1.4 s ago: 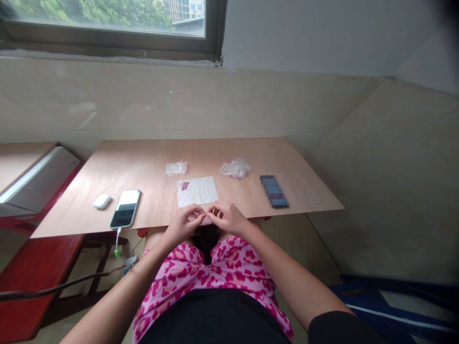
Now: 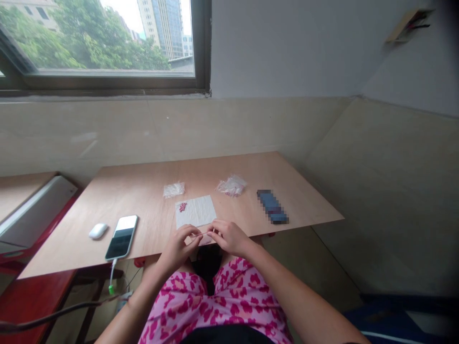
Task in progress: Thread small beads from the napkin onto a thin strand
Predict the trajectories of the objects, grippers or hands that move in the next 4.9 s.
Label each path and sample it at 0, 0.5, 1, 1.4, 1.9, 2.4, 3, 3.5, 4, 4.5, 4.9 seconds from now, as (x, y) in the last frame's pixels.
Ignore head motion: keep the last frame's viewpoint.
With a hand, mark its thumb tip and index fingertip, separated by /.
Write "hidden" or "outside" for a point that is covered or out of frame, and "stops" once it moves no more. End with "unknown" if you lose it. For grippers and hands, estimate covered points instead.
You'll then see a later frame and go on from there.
small clear zip bag: (205, 240) (204, 235) (205, 234) (203, 239) (205, 247) (200, 223) (228, 186) hidden hidden hidden hidden
small clear zip bag: hidden hidden hidden hidden hidden hidden hidden hidden (179, 187) (190, 198) (204, 237)
left hand: (201, 236)/(200, 239) (197, 232)/(196, 234) (196, 231)/(196, 234) (197, 234)/(198, 236) (198, 234)/(198, 237) (189, 223)/(188, 226) (182, 220)/(183, 217) (181, 196)/(180, 188) (181, 192)/(179, 183) (198, 200)/(193, 191) (206, 245)/(207, 228)
right hand: (209, 235)/(208, 237) (211, 228)/(212, 232) (213, 227)/(215, 231) (207, 234)/(208, 238) (206, 238)/(221, 247) (203, 238)/(205, 232) (229, 190)/(233, 182) (223, 225)/(220, 225) (223, 224)/(219, 224) (220, 220)/(217, 223) (208, 242)/(206, 243)

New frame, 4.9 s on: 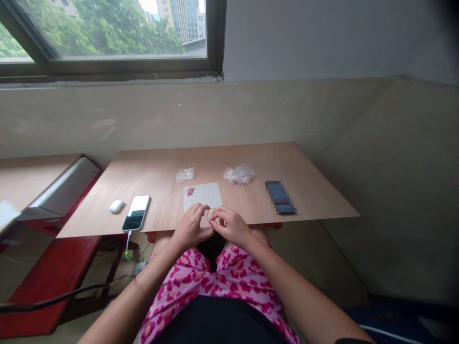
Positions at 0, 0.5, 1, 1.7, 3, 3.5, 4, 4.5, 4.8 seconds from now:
small clear zip bag: (209, 218) (205, 221) (209, 227) hidden (168, 202) stops
left hand: (210, 225)/(211, 211) (209, 228)/(210, 215) (205, 237)/(212, 228) (208, 239)/(212, 234) (173, 196)/(172, 196) stops
right hand: (211, 222)/(210, 224) (204, 230)/(199, 223) (202, 250)/(204, 242) (204, 252)/(203, 243) (206, 214)/(203, 214) (194, 190)/(192, 189) (171, 187)/(172, 188) (191, 195)/(193, 195) (190, 193)/(191, 195)

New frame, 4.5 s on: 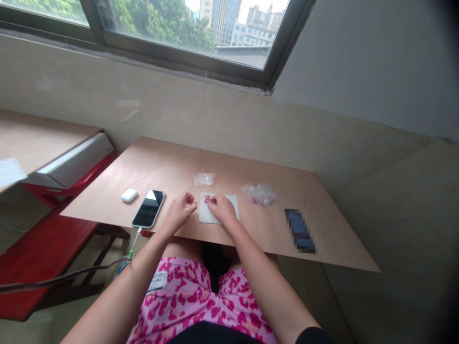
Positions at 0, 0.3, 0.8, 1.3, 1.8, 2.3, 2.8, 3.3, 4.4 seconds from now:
right hand: (210, 203)/(211, 204) (210, 201)/(210, 203) (208, 196)/(206, 198) (207, 202)/(207, 205) (196, 194)/(193, 195) (213, 202)/(211, 201) (211, 201)/(209, 201) (199, 193)/(196, 192) (204, 199)/(207, 200)

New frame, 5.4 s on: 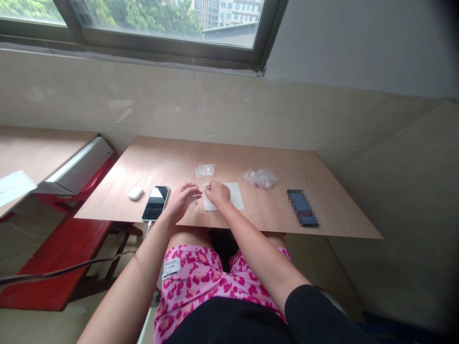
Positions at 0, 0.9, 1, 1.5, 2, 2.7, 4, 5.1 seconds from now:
right hand: (207, 188)/(210, 189) (207, 187)/(211, 188) (208, 186)/(211, 188) (214, 181)/(215, 183) (214, 176)/(213, 178) (196, 185)/(193, 186) (204, 175)/(203, 178) (213, 172)/(212, 174)

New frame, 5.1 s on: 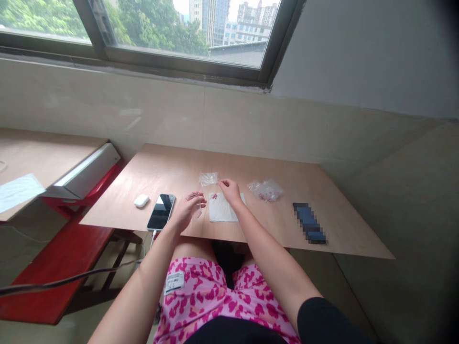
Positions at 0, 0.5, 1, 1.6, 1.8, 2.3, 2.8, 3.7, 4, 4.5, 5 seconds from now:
small clear zip bag: (199, 210) (215, 219) (233, 234) (248, 242) (249, 244) (248, 243) (246, 239) (246, 239) (247, 239) (247, 238) (246, 234)
left hand: (205, 199)/(203, 196) (224, 212)/(225, 210) (239, 217)/(246, 215) (251, 237)/(257, 229) (250, 238)/(249, 236) (247, 237)/(246, 239) (245, 235)/(243, 237) (245, 234)/(243, 236) (245, 234)/(244, 237) (244, 232)/(241, 236) (242, 230)/(239, 233)
right hand: (220, 182)/(218, 184) (238, 207)/(234, 207) (249, 230)/(244, 231) (254, 235)/(252, 240) (254, 239)/(251, 245) (250, 239)/(252, 246) (250, 237)/(249, 240) (249, 234)/(248, 239) (249, 234)/(249, 240) (251, 233)/(252, 239) (254, 231)/(253, 235)

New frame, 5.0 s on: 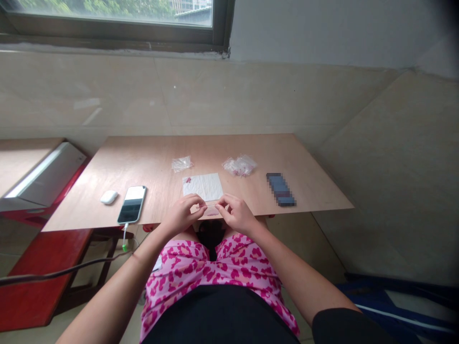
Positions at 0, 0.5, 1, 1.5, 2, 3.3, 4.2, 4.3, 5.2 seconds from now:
small clear zip bag: hidden hidden hidden hidden hidden hidden (190, 156) (197, 155) (206, 220)
left hand: (206, 207)/(204, 210) (202, 204)/(202, 207) (201, 203)/(200, 205) (206, 204)/(206, 208) (204, 203)/(204, 208) (188, 186)/(188, 188) (197, 159)/(193, 151) (203, 157)/(199, 152) (209, 225)/(211, 216)
right hand: (218, 206)/(218, 210) (220, 203)/(221, 207) (221, 204)/(220, 208) (216, 212)/(217, 216) (213, 212)/(228, 222) (240, 193)/(238, 193) (229, 203)/(226, 203) (229, 202)/(226, 203) (206, 228)/(205, 228)

